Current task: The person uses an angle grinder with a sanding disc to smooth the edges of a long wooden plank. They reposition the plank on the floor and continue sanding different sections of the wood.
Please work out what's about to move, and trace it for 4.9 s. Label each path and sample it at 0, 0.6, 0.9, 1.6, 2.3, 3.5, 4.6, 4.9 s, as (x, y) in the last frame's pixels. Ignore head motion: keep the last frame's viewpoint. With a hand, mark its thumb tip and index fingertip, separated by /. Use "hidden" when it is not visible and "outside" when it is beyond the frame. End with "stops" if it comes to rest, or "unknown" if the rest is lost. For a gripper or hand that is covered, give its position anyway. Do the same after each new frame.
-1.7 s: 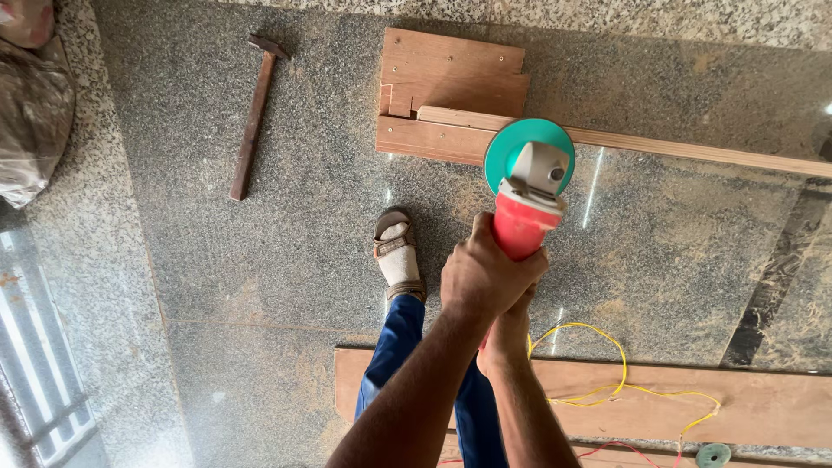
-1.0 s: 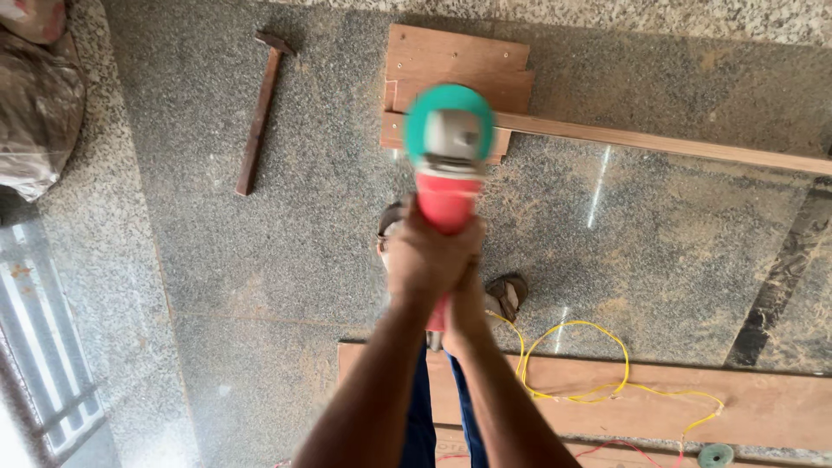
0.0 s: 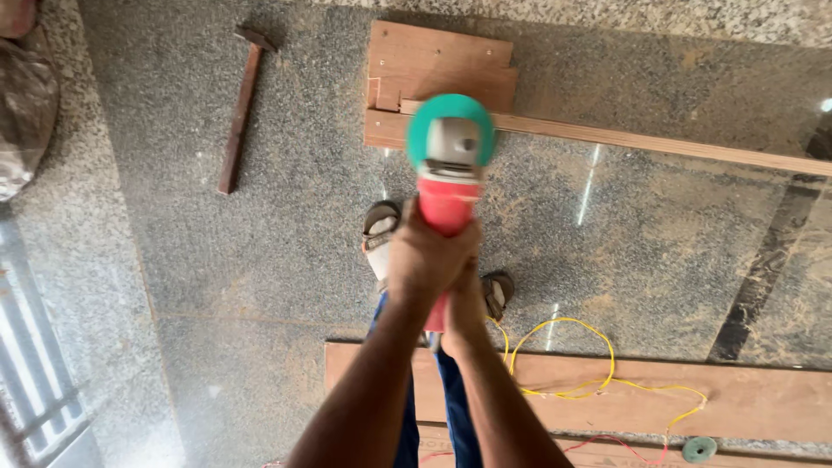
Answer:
red angle grinder with teal sanding disc: (447, 198) (346, 186) (445, 205) (434, 202) (484, 204) (544, 219) (440, 204) (545, 219)
left hand: (477, 222)/(437, 204) (386, 204)/(362, 196) (458, 228)/(421, 214) (466, 221)/(424, 207) (516, 231)/(468, 215) (565, 248)/(525, 223) (476, 225)/(445, 206) (570, 249)/(535, 221)
right hand: (469, 252)/(445, 241) (395, 239)/(375, 238) (457, 263)/(427, 255) (465, 251)/(428, 268) (507, 257)/(464, 257) (541, 275)/(506, 259) (473, 256)/(442, 273) (560, 273)/(527, 259)

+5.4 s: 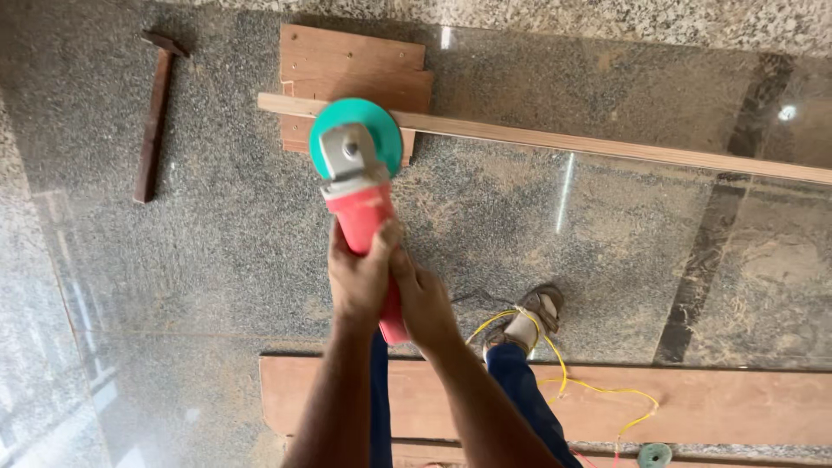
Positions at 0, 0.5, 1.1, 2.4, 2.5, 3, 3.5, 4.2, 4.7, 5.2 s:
red angle grinder with teal sanding disc: (361, 208) (479, 215) (428, 210) (400, 204) (455, 207) (223, 182) (375, 196) (635, 234) (490, 212) (626, 236)
left hand: (395, 224)/(371, 207) (512, 240)/(475, 219) (471, 231)/(439, 215) (412, 234)/(379, 206) (459, 239)/(419, 210) (256, 199)/(253, 191) (402, 216)/(377, 205) (678, 269)/(621, 236) (536, 234)/(506, 220) (651, 271)/(595, 239)
right hand: (406, 258)/(385, 266) (503, 268)/(468, 262) (463, 265)/(431, 271) (418, 256)/(397, 242) (455, 264)/(432, 250) (282, 236)/(279, 259) (407, 244)/(374, 266) (635, 292)/(588, 271) (520, 269)/(493, 283) (620, 289)/(581, 270)

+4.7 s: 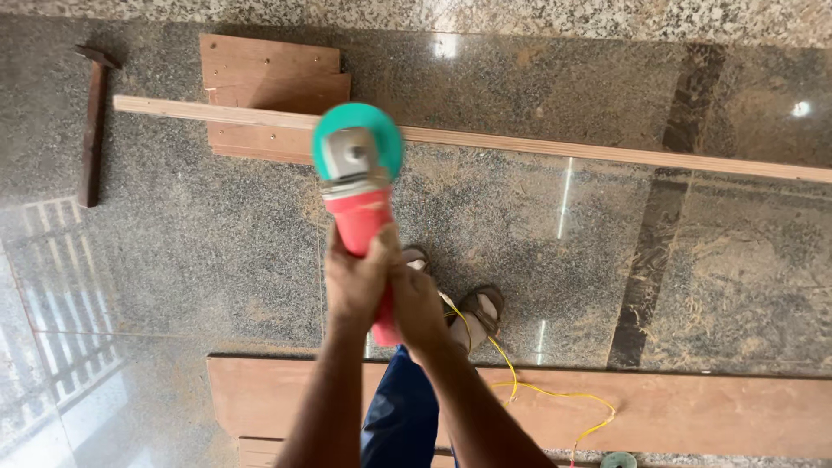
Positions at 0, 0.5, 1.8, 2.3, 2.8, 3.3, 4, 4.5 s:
red angle grinder with teal sanding disc: (361, 212) (498, 233) (390, 209) (359, 207) (449, 236) (377, 216) (352, 207) (492, 241)
left hand: (391, 232)/(375, 219) (506, 267)/(468, 237) (400, 236)/(372, 212) (381, 230)/(362, 214) (449, 262)/(419, 235) (393, 237)/(374, 217) (382, 228)/(363, 214) (498, 270)/(459, 236)
right hand: (401, 268)/(379, 283) (495, 287)/(470, 270) (417, 264)/(394, 260) (397, 257)/(375, 266) (449, 290)/(427, 271) (407, 265)/(381, 269) (388, 258)/(368, 287) (493, 291)/(464, 274)

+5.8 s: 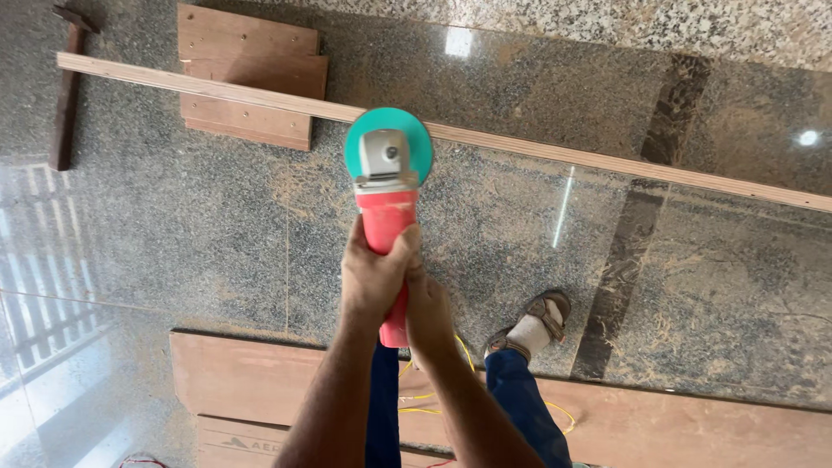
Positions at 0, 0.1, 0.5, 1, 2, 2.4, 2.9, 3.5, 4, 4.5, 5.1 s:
red angle grinder with teal sanding disc: (387, 212) (425, 217) (461, 228) (435, 215) (520, 231) (553, 238) (575, 252) (523, 235) (685, 262) (531, 212) (567, 246)
left hand: (414, 232)/(391, 219) (443, 243)/(419, 223) (477, 256)/(448, 225) (457, 238)/(430, 218) (551, 257)/(514, 234) (579, 266)/(538, 238) (612, 277)/(574, 252) (572, 254)/(538, 239) (717, 300)/(659, 259) (561, 240)/(524, 219) (594, 277)/(552, 246)
right hand: (422, 262)/(393, 281) (450, 269)/(420, 275) (478, 279)/(448, 271) (462, 266)/(431, 273) (531, 283)/(497, 281) (557, 292)/(528, 282) (583, 299)/(545, 292) (551, 280)/(517, 301) (688, 314)/(636, 284) (551, 263)/(508, 261) (577, 296)/(533, 285)

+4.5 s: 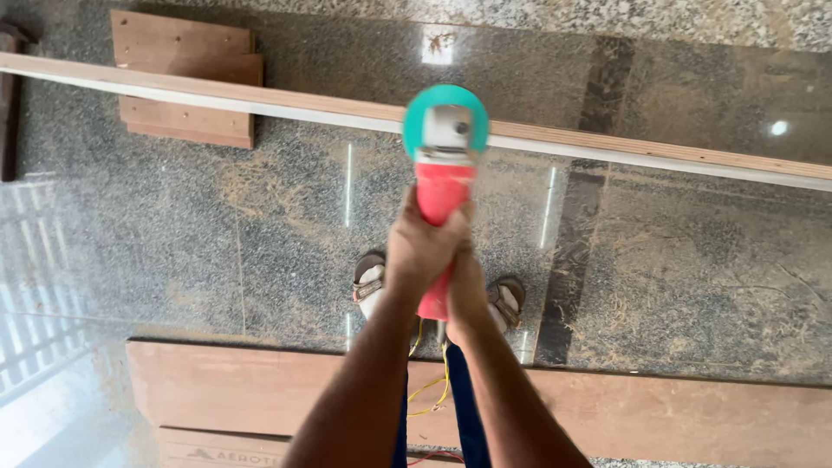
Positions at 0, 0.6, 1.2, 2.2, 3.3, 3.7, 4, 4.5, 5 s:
red angle grinder with teal sanding disc: (443, 186) (482, 218) (300, 169) (342, 191) (534, 223) (481, 213) (527, 217) (683, 242) (519, 208)
left hand: (463, 207)/(433, 192) (498, 242)/(465, 218) (331, 183)/(312, 177) (368, 203)/(351, 190) (559, 246)/(516, 219) (522, 231)/(488, 216) (563, 234)/(531, 219) (714, 268)/(656, 241) (564, 224)/(533, 210)
right hand: (469, 237)/(435, 240) (497, 269)/(461, 264) (347, 213)/(327, 250) (380, 236)/(358, 262) (547, 271)/(512, 264) (513, 262)/(481, 274) (549, 265)/(511, 284) (675, 289)/(625, 275) (546, 254)/(511, 272)

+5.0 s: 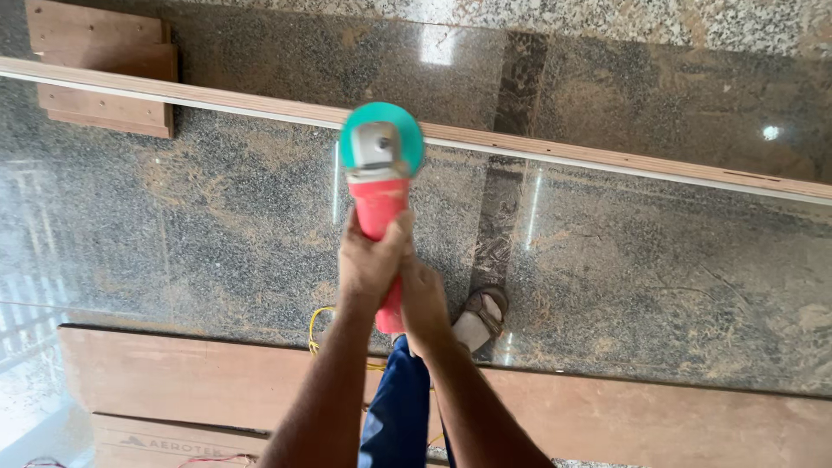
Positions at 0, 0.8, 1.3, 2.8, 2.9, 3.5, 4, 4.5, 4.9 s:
red angle grinder with teal sanding disc: (381, 202) (402, 206) (533, 230) (553, 239) (518, 224) (525, 235) (462, 218) (605, 249) (512, 228)
left hand: (410, 218)/(393, 204) (432, 221)/(405, 211) (556, 254)/(515, 231) (572, 267)/(528, 236) (534, 251)/(498, 228) (553, 257)/(518, 233) (504, 234)/(474, 225) (633, 274)/(588, 251) (557, 245)/(521, 231)
right hand: (413, 249)/(385, 267) (435, 255)/(405, 276) (543, 279)/(508, 266) (553, 291)/(520, 277) (524, 277)/(493, 269) (546, 282)/(508, 278) (494, 271)/(469, 289) (605, 299)/(565, 287) (540, 276)/(507, 293)

